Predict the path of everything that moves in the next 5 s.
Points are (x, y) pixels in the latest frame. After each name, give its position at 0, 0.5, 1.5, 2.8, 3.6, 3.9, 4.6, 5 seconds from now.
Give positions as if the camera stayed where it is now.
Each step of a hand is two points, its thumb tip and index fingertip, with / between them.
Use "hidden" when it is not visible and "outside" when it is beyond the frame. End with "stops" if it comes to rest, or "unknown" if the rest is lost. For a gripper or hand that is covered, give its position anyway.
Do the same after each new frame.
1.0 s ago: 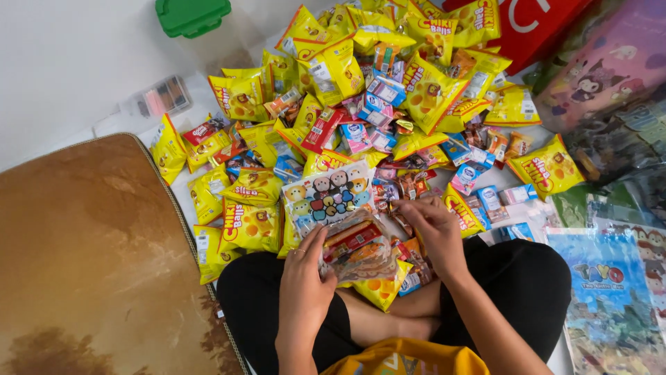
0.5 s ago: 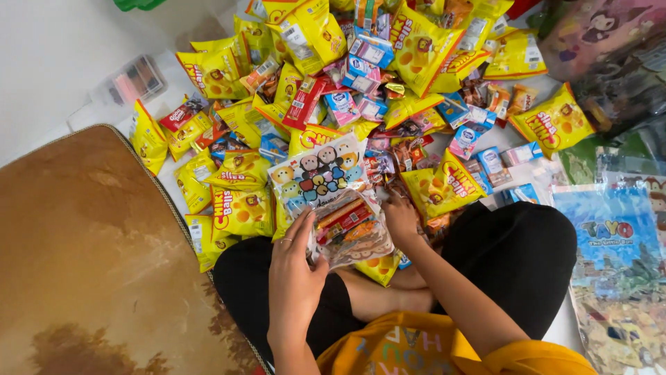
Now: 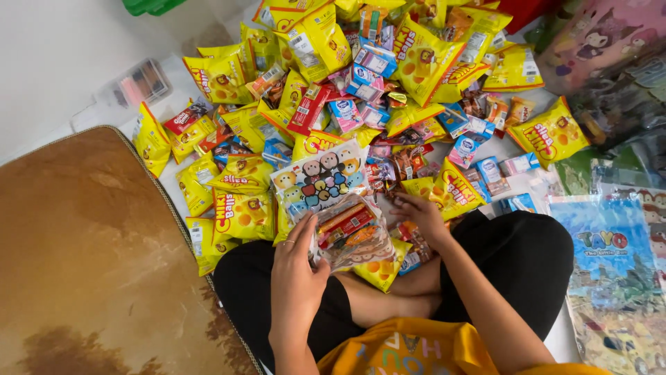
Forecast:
cartoon-print plastic goodie bag: (335, 210) (333, 212) (329, 210) (332, 203) (335, 224) (337, 225) (345, 223) (348, 220)
yellow Chiki Balls snack bag: (382, 268) (382, 268) (382, 268) (382, 268) (382, 268) (375, 283) (486, 204) (472, 144)
small brown wrapped snack: (393, 195) (413, 184) hidden hidden hidden hidden hidden hidden
left hand: (320, 260)/(316, 214) (321, 259)/(317, 215) (319, 259)/(314, 212) (309, 246)/(298, 191) (296, 247)/(306, 194) (297, 244)/(297, 193) (309, 240)/(307, 189) (309, 238)/(308, 184)
right hand: (403, 205)/(396, 193) (429, 185)/(427, 184) (357, 216)/(353, 209) (405, 201)/(369, 176) (374, 243)/(373, 227) (391, 266)/(388, 246) (472, 211)/(470, 195) (438, 145)/(440, 134)

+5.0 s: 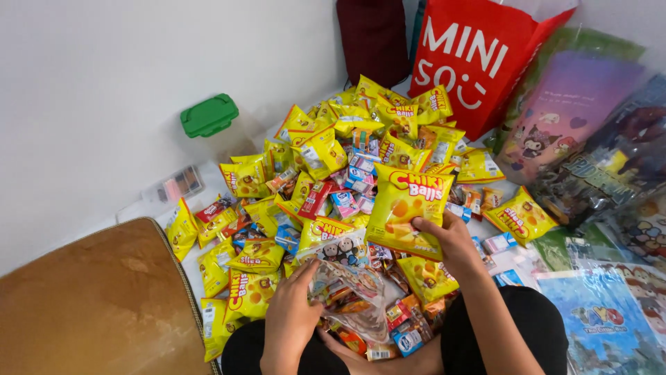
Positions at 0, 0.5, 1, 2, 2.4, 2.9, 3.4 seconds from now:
cartoon-print plastic goodie bag: (349, 286) (349, 289) (362, 322) (343, 268) (341, 265) (341, 233) (358, 203)
yellow Chiki Balls snack bag: (409, 210) (404, 205) (291, 278) (282, 300) (278, 307) hidden hidden
left hand: (316, 303)/(316, 256) (318, 301)/(315, 257) (326, 294)/(325, 262) (313, 295)/(318, 265) (288, 276)/(307, 253) (294, 229)/(309, 198) (270, 196)/(281, 136)
right hand: (414, 223)/(417, 215) (402, 226)/(403, 215) (360, 309)/(361, 279) (406, 275)/(391, 265) (406, 251)/(373, 238) (407, 232)/(408, 170) (394, 249)/(393, 222)

